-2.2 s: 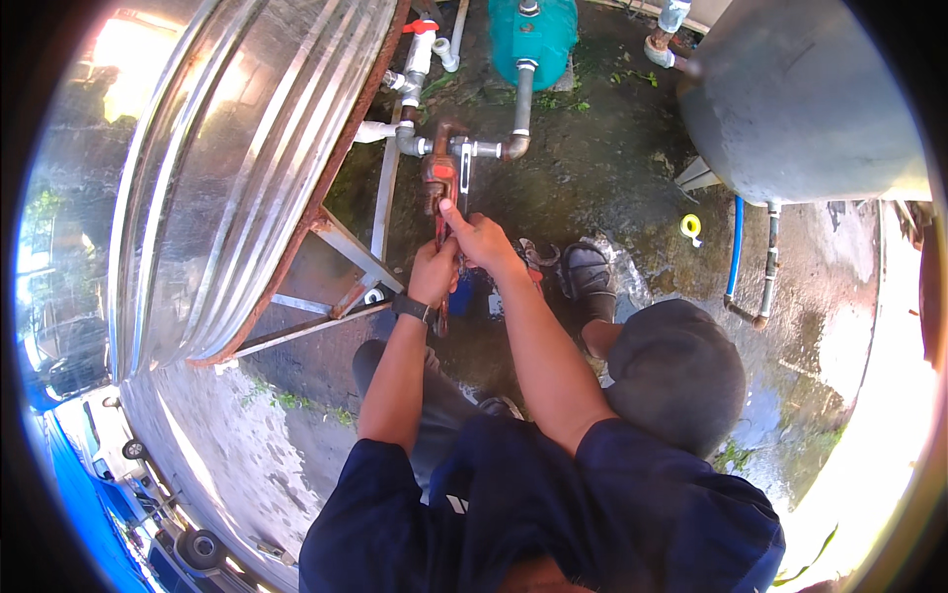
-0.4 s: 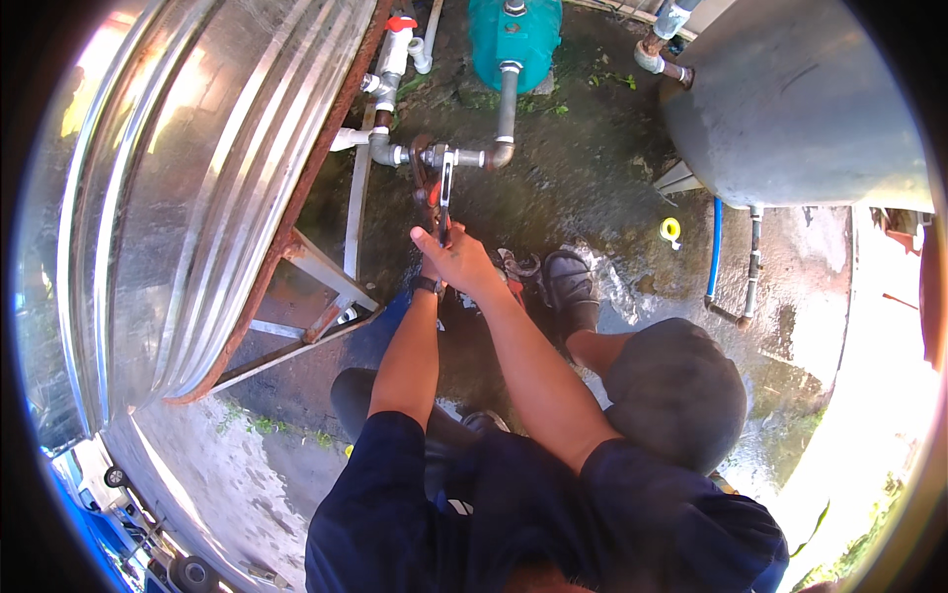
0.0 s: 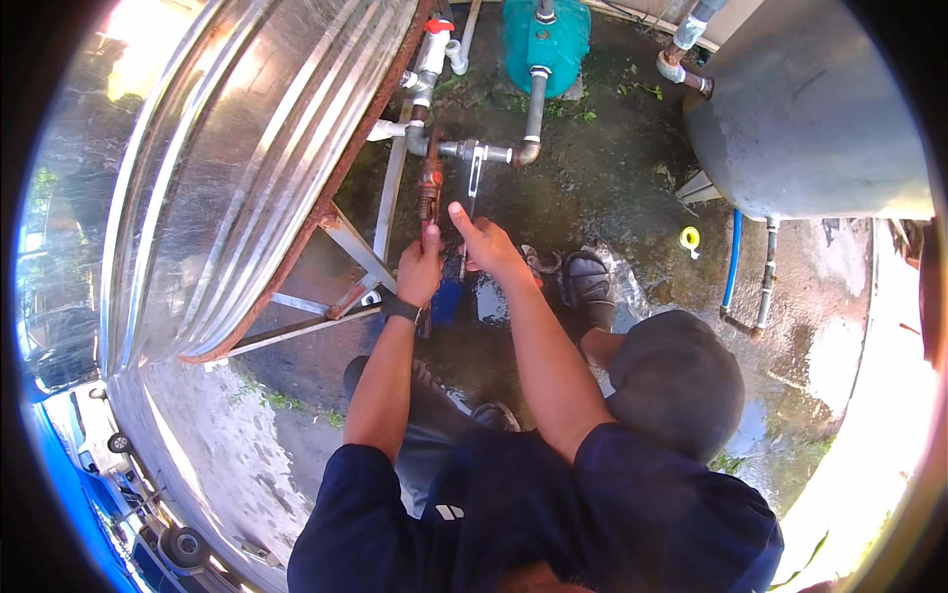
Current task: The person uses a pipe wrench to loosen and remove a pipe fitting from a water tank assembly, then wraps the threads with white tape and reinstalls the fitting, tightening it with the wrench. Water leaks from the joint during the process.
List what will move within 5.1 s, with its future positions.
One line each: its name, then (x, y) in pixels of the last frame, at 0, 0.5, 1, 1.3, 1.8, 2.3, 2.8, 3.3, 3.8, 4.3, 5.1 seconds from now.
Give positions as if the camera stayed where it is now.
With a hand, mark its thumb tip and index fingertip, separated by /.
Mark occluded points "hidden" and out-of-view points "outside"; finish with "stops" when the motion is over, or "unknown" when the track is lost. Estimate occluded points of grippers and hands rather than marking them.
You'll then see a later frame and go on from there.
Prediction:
red pipe wrench: (428, 225) (434, 209) (422, 202) (420, 203) (427, 209) (443, 219) (446, 213) (461, 204) (443, 219) (423, 209) (434, 207)
left hand: (436, 228)/(442, 251) (438, 198)/(446, 219) (436, 186)/(440, 192) (437, 186)/(440, 189) (443, 194)/(445, 204) (446, 243)/(439, 224) (457, 246)/(457, 244) (470, 227)/(469, 220) (450, 225)/(452, 243) (435, 218)/(425, 227) (452, 216)/(438, 218)

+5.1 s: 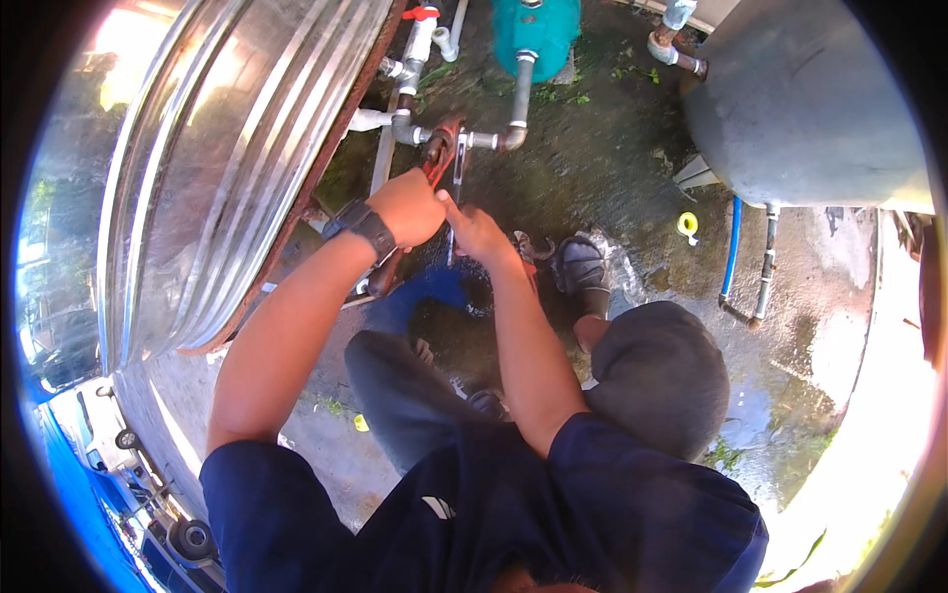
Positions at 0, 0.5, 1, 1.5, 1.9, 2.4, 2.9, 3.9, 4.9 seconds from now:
red pipe wrench: (419, 196) (423, 202) (429, 207) (430, 207) (432, 213) (432, 212) (435, 219) (448, 217) (455, 212)
silver adjustable wrench: (456, 193) (454, 192) (452, 196) (447, 197) (450, 196) (448, 195) (443, 196) (422, 211) (439, 202)
left hand: (437, 204)/(424, 207) (437, 195)/(428, 192) (439, 208)/(423, 196) (442, 214)/(428, 200) (424, 245)/(428, 281) (426, 246)/(429, 272) (430, 254)/(420, 260) (442, 256)/(426, 250) (452, 263)/(447, 260)
right hand: (441, 197)/(455, 233) (461, 206)/(454, 226) (462, 205)/(456, 230) (471, 197)/(448, 224) (472, 206)/(448, 239) (465, 208)/(437, 241) (442, 206)/(434, 238) (432, 213)/(437, 238) (443, 219)/(464, 239)

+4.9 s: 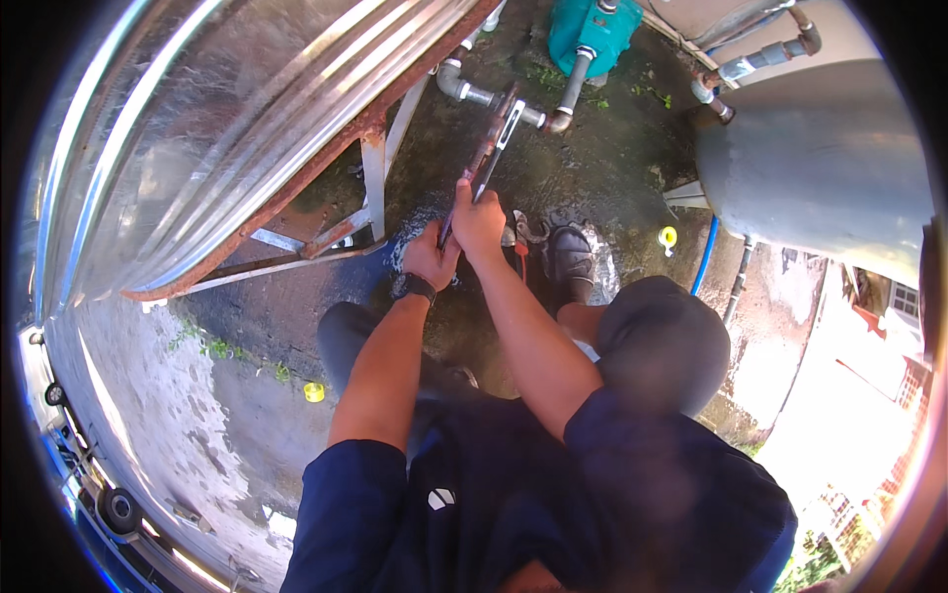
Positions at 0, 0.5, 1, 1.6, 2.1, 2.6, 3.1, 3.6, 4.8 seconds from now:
red pipe wrench: (471, 178) (472, 171) (470, 175) (470, 171) (465, 180) (447, 225) (431, 250) (433, 267) (433, 267)
silver adjustable wrench: (489, 163) (488, 167) (489, 166) (496, 160) (497, 228) (466, 266) (458, 295) (451, 323) hidden
left hand: (455, 230)/(444, 226) (441, 217)/(446, 232) (441, 218)/(441, 229) (436, 197)/(458, 212) (479, 206)/(466, 225) (471, 267)/(462, 284) (454, 274)/(449, 291) (442, 241)/(420, 235) (390, 159)/(377, 172)
right hand: (458, 183)/(470, 207) (458, 194)/(470, 206) (454, 195)/(469, 206) (469, 179)/(474, 205) (481, 245)/(479, 248) (464, 293)/(457, 297) (472, 328)/(489, 331) (585, 197)/(587, 205) (764, 203)/(776, 194)

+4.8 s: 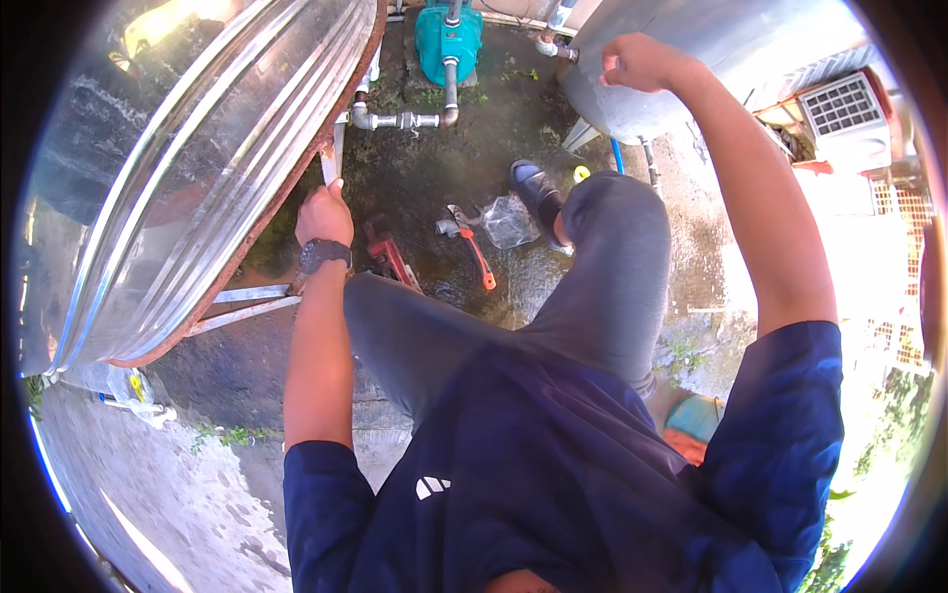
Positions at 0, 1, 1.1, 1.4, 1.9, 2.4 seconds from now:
red valve handle: hidden (351, 57) (351, 59) (361, 53) (377, 36) hidden
left hand: (338, 182)/(331, 199) (322, 205)/(320, 235) (325, 210)/(322, 238) (328, 206)/(323, 227) (339, 195)/(327, 224) (363, 341)/(354, 356)
right hand: (604, 81)/(613, 73) (362, 29)/(362, 41) (358, 30)/(359, 48) (352, 26)/(366, 48) (377, 30)/(382, 31) (444, 152)/(444, 136)

